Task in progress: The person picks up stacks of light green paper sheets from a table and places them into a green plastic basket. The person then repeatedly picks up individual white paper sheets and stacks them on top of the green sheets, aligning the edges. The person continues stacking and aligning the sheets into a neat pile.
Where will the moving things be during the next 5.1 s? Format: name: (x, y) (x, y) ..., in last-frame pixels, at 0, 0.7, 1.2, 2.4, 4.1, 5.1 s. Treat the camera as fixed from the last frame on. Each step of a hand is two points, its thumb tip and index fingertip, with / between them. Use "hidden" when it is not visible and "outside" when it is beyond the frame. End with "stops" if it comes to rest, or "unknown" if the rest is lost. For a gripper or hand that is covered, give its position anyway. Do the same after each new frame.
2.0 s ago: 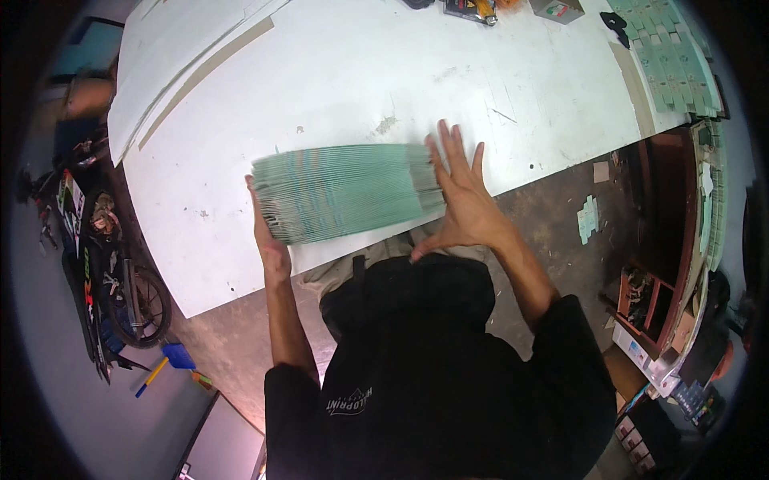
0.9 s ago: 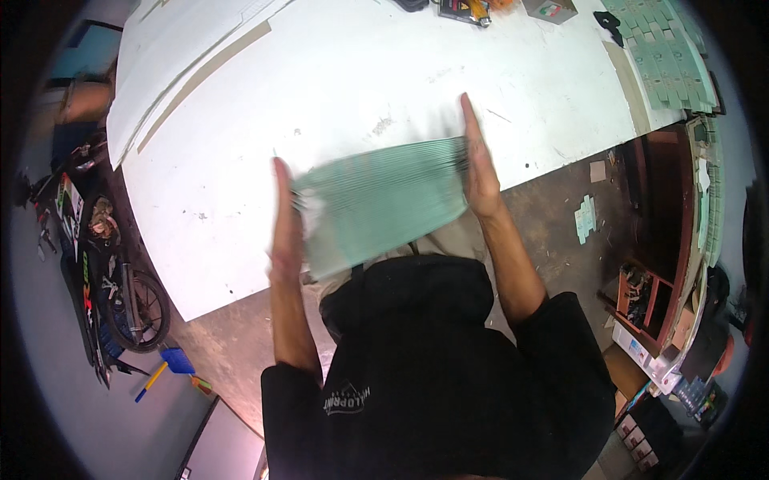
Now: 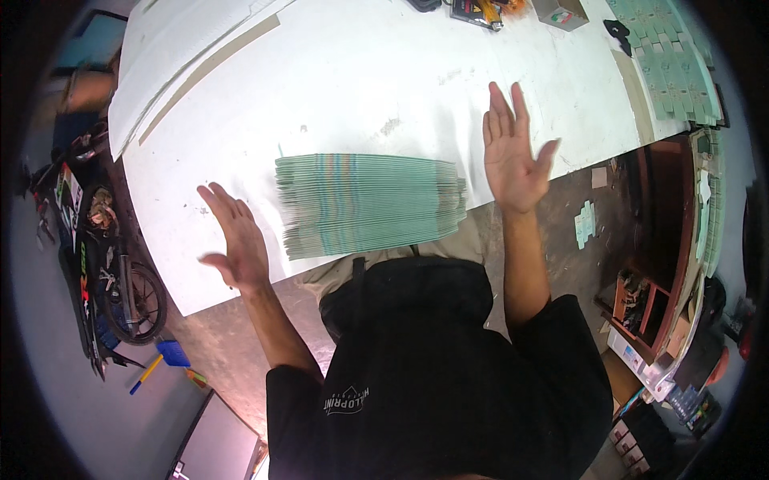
stack of light green folded cartons: (369, 204) (352, 204) (359, 195) (357, 189) (421, 178) (405, 163)
left hand: (207, 255)/(213, 178) (213, 236)/(224, 172) (232, 268)/(235, 194) (264, 232)/(257, 179) (418, 235)/(373, 181) (367, 215)/(355, 156)
right hand: (549, 142)/(500, 84) (491, 135)/(434, 70) (528, 164)/(483, 92) (493, 152)/(465, 109) (439, 214)/(422, 183) (421, 195)/(421, 154)

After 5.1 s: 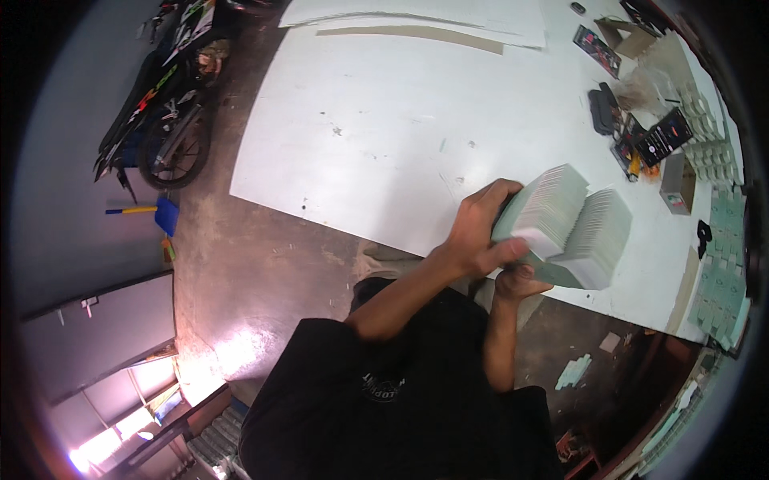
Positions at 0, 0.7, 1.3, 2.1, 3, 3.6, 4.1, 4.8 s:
stack of light green folded cartons: (556, 228) (568, 223) (399, 147) (256, 155) (251, 161) stops
fanned stack of white paper sheets: (411, 11) (411, 11) (411, 11) (401, 8) (456, 140) (436, 152) (434, 162) (437, 141)
brown cardboard sheet: (411, 34) (411, 34) (411, 34) (404, 42) (371, 148) (357, 137) (352, 136) (351, 100)
left hand: (521, 241)/(515, 197) (536, 274)/(515, 194) (392, 186)/(355, 151) (272, 161)/(225, 146) (346, 197)/(338, 189) (355, 164)/(359, 176) (352, 147)/(364, 163) (347, 131)/(364, 135)
right hand: (529, 256)/(538, 229) (574, 267)/(587, 234) (505, 189)/(519, 156) (427, 91)/(466, 62) (435, 247)/(455, 222) (520, 142)/(521, 164) (535, 148)/(517, 175) (509, 152)/(491, 139)

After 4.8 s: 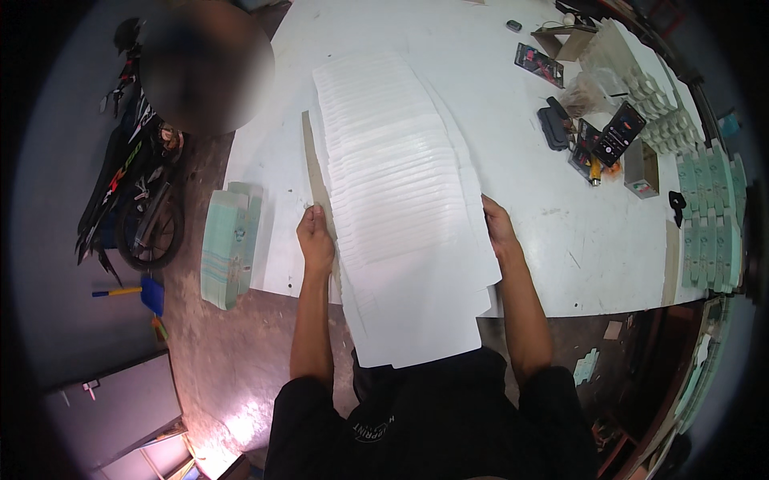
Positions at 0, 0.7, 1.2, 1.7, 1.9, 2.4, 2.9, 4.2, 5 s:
fanned stack of white paper sheets: (402, 204) (442, 201) (623, 303) (589, 338) (588, 322) (574, 297) (577, 302) (597, 276) (597, 273)
brown cardboard sheet: (315, 174) (341, 126) (728, 296) (659, 301) (656, 285) (618, 249) (605, 243) (633, 232) (632, 348)
left hand: (316, 205)/(332, 206) (316, 169)/(334, 171) (576, 162)/(571, 176) (595, 261)/(585, 269) (604, 251)/(589, 259) (507, 235)/(500, 228) (466, 329)/(468, 322) (497, 276)/(497, 269) (478, 267)/(480, 255)
right hand: (472, 195)/(453, 185) (521, 189)/(502, 166) (641, 345)/(645, 317) (582, 389)/(591, 374) (581, 370)/(591, 355) (580, 344)/(587, 332) (578, 345)/(586, 334) (616, 320)/(621, 308) (627, 367)/(628, 355)

